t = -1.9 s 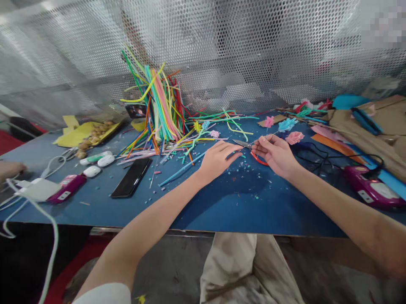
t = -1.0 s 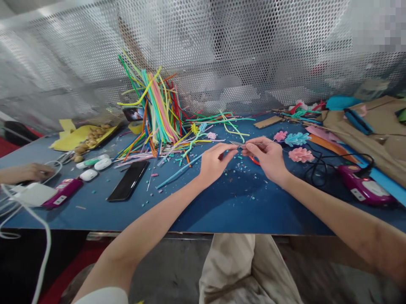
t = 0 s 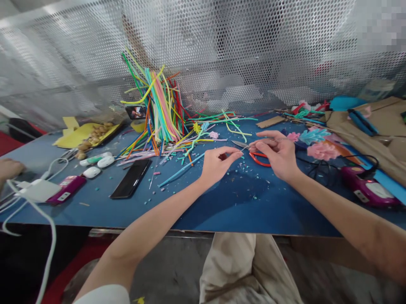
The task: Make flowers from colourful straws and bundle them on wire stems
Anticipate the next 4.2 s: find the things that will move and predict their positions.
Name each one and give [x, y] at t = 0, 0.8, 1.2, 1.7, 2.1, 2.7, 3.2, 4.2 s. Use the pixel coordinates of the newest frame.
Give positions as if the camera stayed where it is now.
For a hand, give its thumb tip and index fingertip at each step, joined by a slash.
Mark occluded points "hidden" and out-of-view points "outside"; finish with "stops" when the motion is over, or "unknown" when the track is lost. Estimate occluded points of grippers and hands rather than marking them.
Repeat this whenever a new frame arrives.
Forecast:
pink and blue flower bunch on wire stems: [297, 146] [286, 126] [274, 124] [265, 129] [270, 130] [272, 125] [246, 143] [242, 141]
left hand: [242, 154]/[240, 154] [252, 167]/[252, 161] [257, 170]/[260, 167] [261, 177]/[258, 175] [258, 174]/[256, 168] [260, 176]/[259, 170] [241, 150]/[241, 148] [237, 148]/[237, 145]
right hand: [257, 143]/[257, 136] [253, 144]/[252, 138] [267, 135]/[260, 137] [257, 143]/[254, 147] [260, 142]/[254, 142] [262, 138]/[259, 138] [244, 156]/[242, 159] [251, 148]/[248, 150]

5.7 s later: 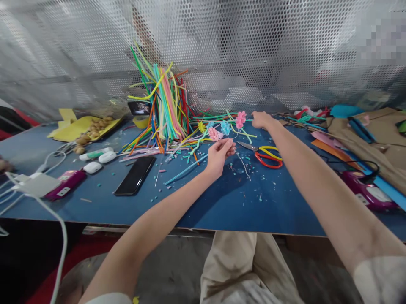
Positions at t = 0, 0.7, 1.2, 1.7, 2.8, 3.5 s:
pink and blue flower bunch on wire stems: [228, 135] [243, 143] [248, 147] [249, 148] [267, 136] [265, 135]
teal pipe cleaner: [241, 119] [240, 121] [249, 114] [234, 120] stops
left hand: [234, 141]/[232, 141] [246, 150]/[245, 150] [251, 156]/[249, 155] [252, 159]/[250, 158] [212, 129]/[211, 127] [210, 115]/[212, 113]
right hand: [253, 123]/[253, 118] [253, 127]/[254, 121] [268, 118]/[274, 113] [243, 126]/[239, 128] [261, 147]/[259, 151] [260, 145]/[257, 149]

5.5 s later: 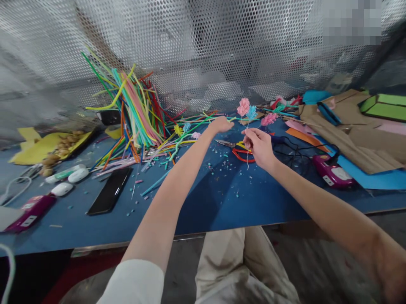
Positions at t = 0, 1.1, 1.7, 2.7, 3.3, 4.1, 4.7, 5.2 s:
pink and blue flower bunch on wire stems: [251, 120] [246, 126] [227, 138] [231, 136] [245, 131] [235, 135] stops
light green pipe cleaner: hidden [237, 89] [216, 110] [224, 127] [244, 122] [233, 126] [236, 120] [235, 118]
right hand: [245, 131]/[243, 134] [240, 135]/[241, 138] [228, 147]/[227, 151] [231, 145]/[231, 149] [238, 138]/[238, 142] [233, 142]/[232, 147] [232, 143]/[231, 148] [230, 146]/[228, 149]

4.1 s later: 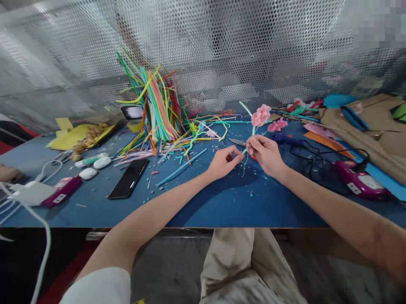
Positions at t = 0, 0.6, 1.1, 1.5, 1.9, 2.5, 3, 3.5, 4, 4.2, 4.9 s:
pink and blue flower bunch on wire stems: [262, 126] [264, 126] [261, 128] [261, 126] [260, 124] [271, 119] [264, 124] [250, 133] [233, 143] stops
light green pipe cleaner: [252, 122] [256, 116] [255, 114] [253, 114] [254, 122] [263, 125] [242, 126] [222, 106] [248, 128] [257, 152] [261, 150]
left hand: [245, 156]/[241, 160] [239, 148]/[240, 149] [238, 150]/[234, 151] [242, 153]/[237, 156] [241, 153]/[236, 156] [240, 150]/[235, 155] [231, 140]/[233, 141] [201, 124]/[206, 123] [230, 142]/[230, 141] [241, 158]/[239, 153] [243, 165]/[238, 159]
right hand: [251, 139]/[249, 144] [251, 139]/[248, 144] [247, 142]/[245, 145] [249, 140]/[246, 145] [249, 139]/[246, 143] [258, 134]/[256, 138] [254, 136]/[254, 142] [252, 142]/[254, 148] [260, 138]/[257, 134] [244, 158]/[234, 148] [247, 160]/[239, 157]

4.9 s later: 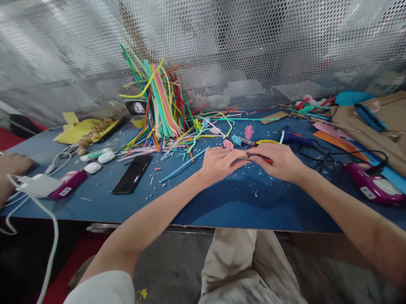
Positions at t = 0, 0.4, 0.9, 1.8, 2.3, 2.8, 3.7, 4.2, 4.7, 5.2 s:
light green pipe cleaner: [268, 149] [265, 150] [265, 151] [269, 151] [269, 155] [267, 156] [269, 153] [275, 151] [276, 153] [271, 154]
left hand: [248, 165]/[244, 157] [247, 163]/[244, 159] [241, 162]/[245, 161] [242, 163]/[240, 162] [242, 168]/[240, 171] [244, 165]/[239, 170] [243, 163]/[246, 165] [243, 166]/[246, 167] [245, 172]/[241, 179] [247, 178]/[244, 183]
right hand: [252, 159]/[245, 156] [253, 161]/[248, 160] [252, 160]/[249, 160] [249, 161]/[248, 161] [251, 166]/[254, 173] [250, 165]/[251, 169] [251, 162]/[251, 163] [253, 164]/[258, 169] [253, 173]/[261, 180] [257, 181]/[266, 186]

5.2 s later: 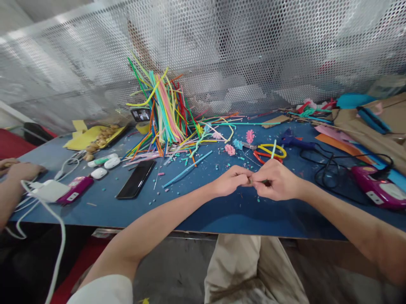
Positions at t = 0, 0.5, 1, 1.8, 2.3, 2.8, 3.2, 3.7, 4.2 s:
light green pipe cleaner: [272, 158] [270, 155] [274, 153] [274, 152] [246, 136] [239, 124] [235, 123] [248, 99] [283, 128]
left hand: [249, 182]/[246, 187] [246, 164]/[238, 174] [248, 164]/[250, 161] [245, 164]/[247, 164] [219, 138]/[219, 142] [198, 128]/[207, 138] [240, 156]/[243, 154] stops
right hand: [260, 185]/[269, 190] [258, 174]/[274, 181] [255, 165]/[263, 173] [254, 166]/[259, 172] [271, 139]/[265, 139] [270, 137]/[266, 143] [260, 143]/[259, 149] [259, 141]/[256, 145] [249, 153]/[250, 153]

